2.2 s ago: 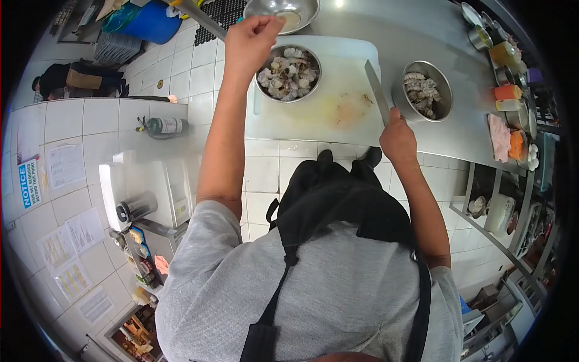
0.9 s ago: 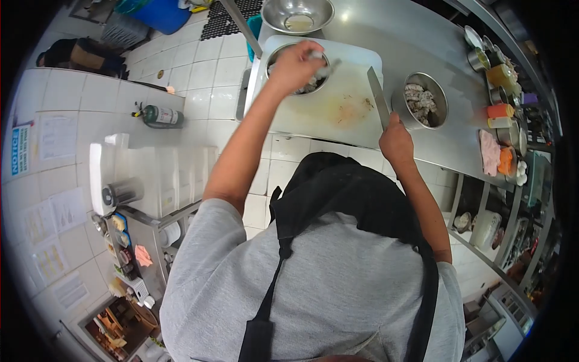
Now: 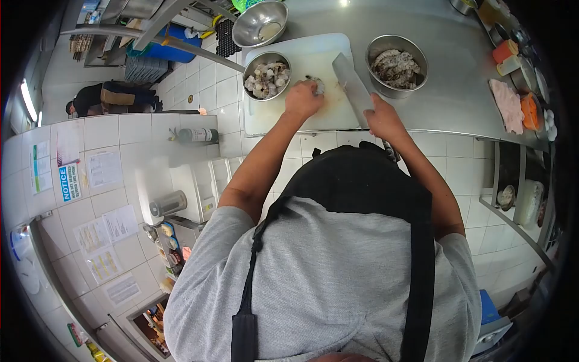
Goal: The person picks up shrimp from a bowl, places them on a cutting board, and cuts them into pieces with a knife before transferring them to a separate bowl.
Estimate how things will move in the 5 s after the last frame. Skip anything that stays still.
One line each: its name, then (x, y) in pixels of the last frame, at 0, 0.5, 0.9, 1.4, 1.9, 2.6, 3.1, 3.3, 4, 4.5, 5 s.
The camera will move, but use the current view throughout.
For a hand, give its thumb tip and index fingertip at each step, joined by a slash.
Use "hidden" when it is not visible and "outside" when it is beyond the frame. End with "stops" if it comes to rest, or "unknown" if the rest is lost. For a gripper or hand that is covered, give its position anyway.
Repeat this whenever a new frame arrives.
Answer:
steel cleaver: (354, 91) (349, 109) (349, 113) (346, 109) (339, 105) (340, 104) (343, 101) (345, 89) (347, 111) (344, 107) (338, 99)
raw peeled shrimp: (318, 86) (319, 87) (318, 88) (318, 89) (314, 92) (315, 96) (314, 93) (315, 95) (317, 100) stops
left hand: (320, 96)/(314, 86) (318, 98)/(315, 87) (320, 99)/(313, 88) (320, 102)/(315, 94) (320, 99)/(309, 95) (321, 97)/(313, 101) (317, 97)/(310, 100) (319, 99)/(309, 100) (322, 105)/(313, 102) stops
right hand: (367, 111)/(369, 100) (360, 124)/(360, 113) (358, 129)/(356, 120) (357, 127)/(359, 113) (347, 122)/(348, 111) (355, 120)/(356, 107) (363, 117)/(361, 111) (365, 107)/(364, 99) (363, 126)/(361, 117) (365, 118)/(364, 111) (366, 112)/(361, 103)

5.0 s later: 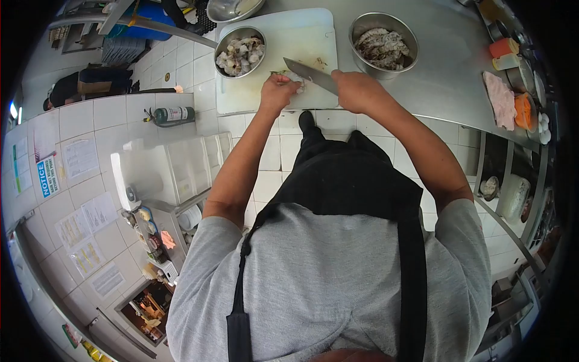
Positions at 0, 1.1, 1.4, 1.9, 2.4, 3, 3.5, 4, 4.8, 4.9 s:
steel cleaver: (316, 77) (318, 72) (311, 76) (310, 80) (305, 75) (300, 79) (300, 78) (300, 81) (300, 83) (303, 85)
left hand: (299, 82)/(290, 82) (288, 79)/(284, 77) (295, 82)/(294, 75) (297, 83)/(294, 76) (298, 84)/(294, 77) (293, 87)/(291, 79) (295, 86)/(291, 81) (294, 90)/(289, 86) (292, 92)/(287, 89) (291, 94)/(287, 90)
right hand: (346, 92)/(341, 82) (347, 99)/(346, 89) (345, 100)/(341, 91) (347, 105)/(344, 98) (341, 96)/(338, 88) (338, 102)/(334, 94) (335, 99)/(332, 91) (337, 102)/(333, 94) (334, 102)/(330, 94) (339, 106)/(335, 98)

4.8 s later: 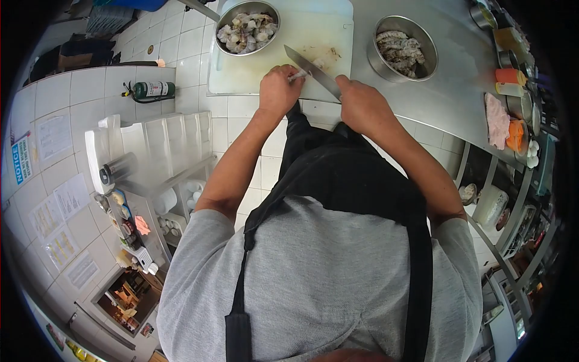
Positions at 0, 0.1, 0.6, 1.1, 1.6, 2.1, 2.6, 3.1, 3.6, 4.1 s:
steel cleaver: (316, 72) (319, 76) (318, 77) (311, 75) (323, 50) (340, 47) (337, 37) stops
raw peeled shrimp: (300, 73) (301, 74) (301, 76) (302, 74) (306, 71) (339, 17) (412, 43) stops
left hand: (300, 80)/(294, 75) (299, 81)/(294, 76) (297, 83)/(295, 77) (300, 82)/(293, 77) (302, 85)/(296, 76) (337, 27)/(327, 20) (286, 46)/(278, 39) (242, 40)/(225, 26) (248, 41)/(236, 32) (262, 44)/(236, 22)
right hand: (349, 99)/(345, 90) (354, 105)/(351, 95) (350, 101)/(347, 91) (345, 102)/(342, 92) (353, 83)/(350, 70) (357, 71)/(358, 62) (360, 72)/(360, 58) (358, 70)/(359, 58) (354, 69)/(356, 59) (353, 71)/(357, 59)

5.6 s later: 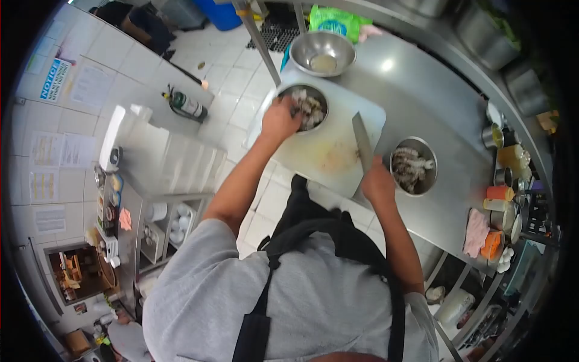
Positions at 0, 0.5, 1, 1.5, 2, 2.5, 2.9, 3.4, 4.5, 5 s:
steel cleaver: (364, 144) (364, 143) (353, 174) (344, 181) (340, 187) (336, 180) (344, 178) (354, 172) (352, 177) (344, 171)
raw peeled shrimp: hidden (309, 119) (325, 149) (326, 147) (322, 147) (317, 150) (319, 150) (320, 150) (327, 164) (330, 157)
left hand: (297, 116)/(292, 105) (309, 126)/(308, 112) (325, 159)/(320, 150) (323, 159)/(323, 145) (324, 160)/(316, 149) (325, 156)/(313, 152) (324, 156)/(312, 151) (324, 156)/(313, 151) (321, 163)/(326, 155) (326, 159)/(321, 154)
right hand: (372, 174)/(375, 163) (370, 171)/(376, 162) (355, 196)/(357, 189) (347, 202)/(348, 193) (343, 207)/(344, 200) (338, 199)/(341, 191) (347, 200)/(352, 192) (359, 196)/(364, 186) (361, 200)/(366, 189) (356, 203)/(359, 196)

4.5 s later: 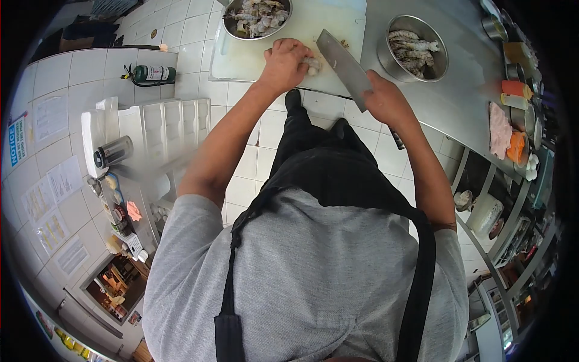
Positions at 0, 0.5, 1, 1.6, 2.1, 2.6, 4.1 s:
steel cleaver: (346, 69) (333, 63) (325, 52) (319, 52) (315, 56) (316, 61) (345, 38)
right hand: (365, 93)/(368, 81) (360, 99)/(361, 89) (359, 88)/(356, 77) (354, 84)/(350, 73) (349, 85)/(345, 76) (348, 90)/(346, 82) (365, 72)/(369, 62)

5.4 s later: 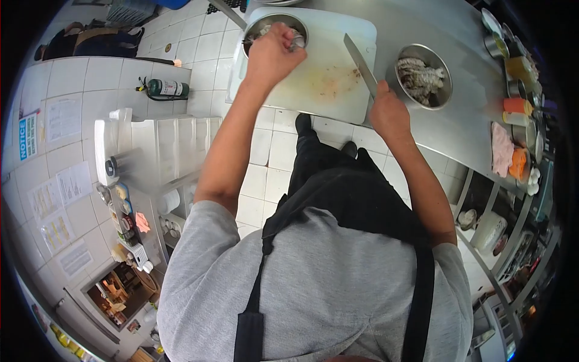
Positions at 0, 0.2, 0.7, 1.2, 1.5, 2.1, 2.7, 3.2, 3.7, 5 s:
steel cleaver: (361, 65) (364, 67) (360, 114) (353, 108) (356, 107) (355, 108) (346, 104) (346, 101) (349, 105) (341, 98)
raw shrimp with dark tail: (295, 43) (339, 71) (328, 75) (330, 74) (328, 74) (326, 74) (321, 79) (320, 80) (321, 81) (313, 91)
left hand: (302, 51)/(289, 39) (330, 89)/(325, 75) (327, 91)/(323, 76) (327, 93)/(324, 76) (327, 92)/(322, 75) (325, 91)/(320, 74) (328, 93)/(314, 83) (329, 87)/(314, 83) (331, 89)/(314, 84) (312, 107)/(308, 91)
right hand: (380, 102)/(382, 92) (383, 105)/(386, 92) (369, 138)/(367, 131) (361, 132)/(358, 122) (364, 133)/(363, 122) (362, 132)/(361, 123) (354, 126)/(356, 115) (351, 123)/(352, 116) (357, 131)/(361, 123) (369, 125)/(368, 116)

